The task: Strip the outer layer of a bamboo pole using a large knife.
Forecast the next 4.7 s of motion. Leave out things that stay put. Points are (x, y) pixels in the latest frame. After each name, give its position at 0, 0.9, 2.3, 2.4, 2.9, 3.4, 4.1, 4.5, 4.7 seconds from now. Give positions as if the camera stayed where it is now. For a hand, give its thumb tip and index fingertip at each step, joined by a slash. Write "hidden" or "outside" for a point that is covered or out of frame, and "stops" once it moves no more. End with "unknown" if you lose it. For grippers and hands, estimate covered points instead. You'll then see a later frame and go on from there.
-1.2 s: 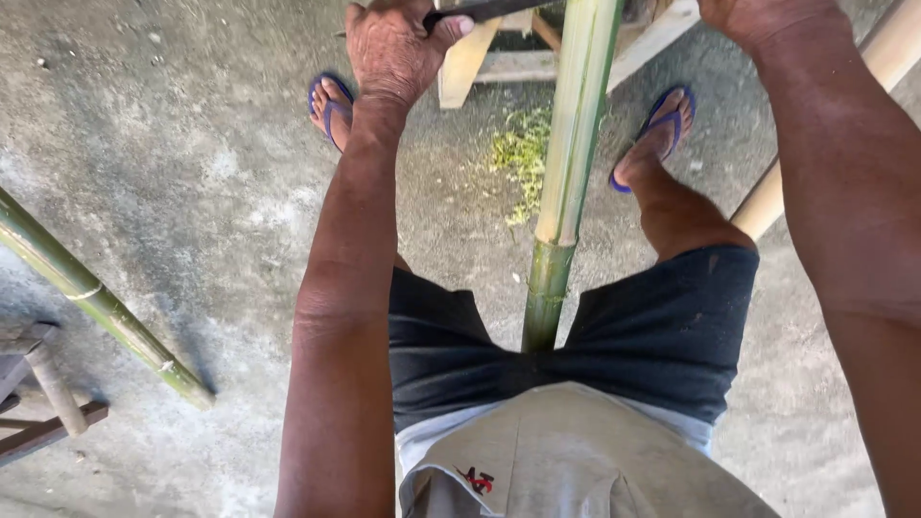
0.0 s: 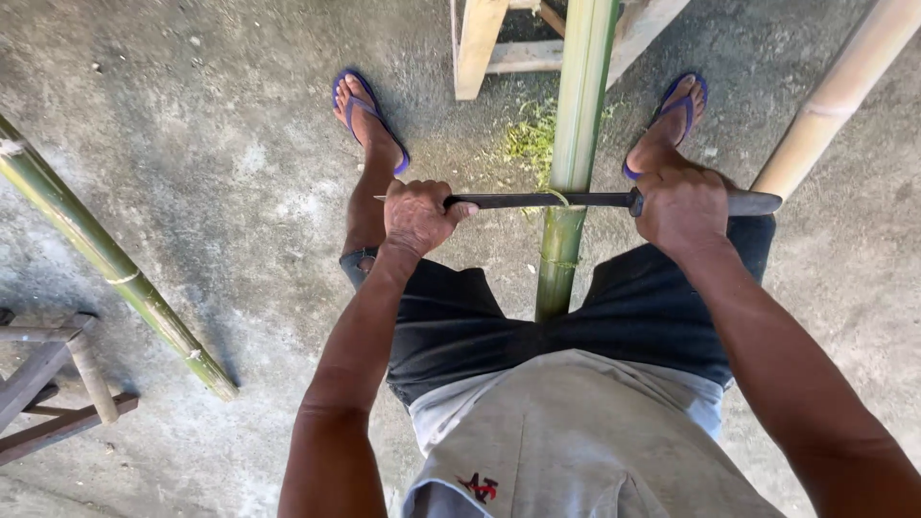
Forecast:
large knife with wooden handle: (583, 200) outside (586, 181) (602, 113) (589, 162) (579, 189) (611, 84) (616, 50) (597, 145)
left hand: (479, 205)/(443, 206) (485, 15)/(446, 19) (482, 186)/(444, 193) (483, 141)/(445, 147) (481, 164)/(444, 164) (485, 192)/(447, 193) (486, 122)/(455, 131) (487, 91)/(453, 95) (480, 162)/(446, 172)
right hand: (648, 197)/(642, 182) outside (653, 187)/(657, 170) (666, 128)/(668, 109) (639, 162)/(655, 146) (645, 185)/(644, 168) (672, 90)/(684, 73) (678, 70)/(697, 40) (640, 146)/(672, 140)

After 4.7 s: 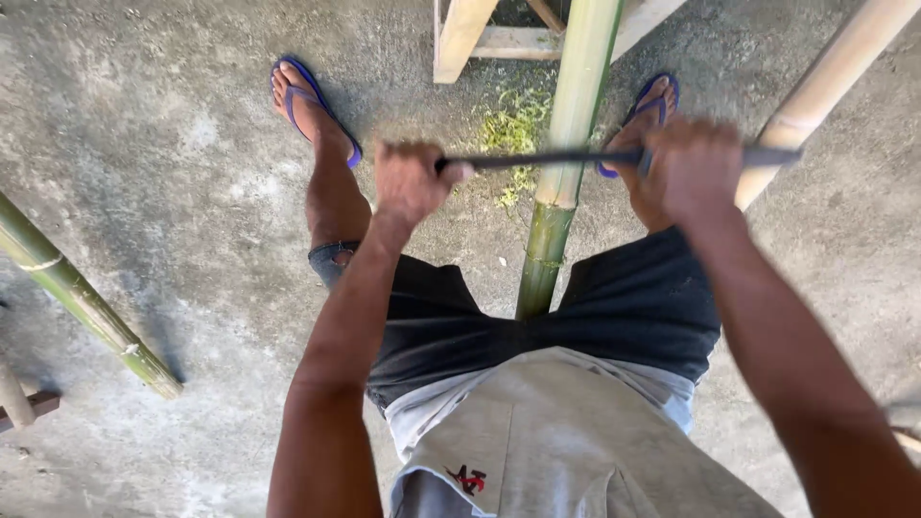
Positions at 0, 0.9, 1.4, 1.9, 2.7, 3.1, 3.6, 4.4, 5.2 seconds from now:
large knife with wooden handle: (590, 157) (581, 215) (598, 129) (599, 179) (598, 201) (615, 173) (601, 203) (602, 181) (361, 95)
left hand: (472, 168)/(434, 175) (476, 217)/(441, 214) (484, 158)/(450, 160) (492, 170)/(455, 172) (502, 188)/(472, 187) (497, 189)/(475, 186) (501, 188)/(473, 191) (495, 216)/(460, 205) (342, 215)/(348, 244)
right hand: (631, 161)/(662, 156) (645, 217)/(643, 203) (643, 152)/(653, 139) (643, 193)/(665, 182) (658, 213)/(672, 208) (665, 212)/(678, 205) (663, 212)/(664, 204) (656, 198)/(664, 164) outside

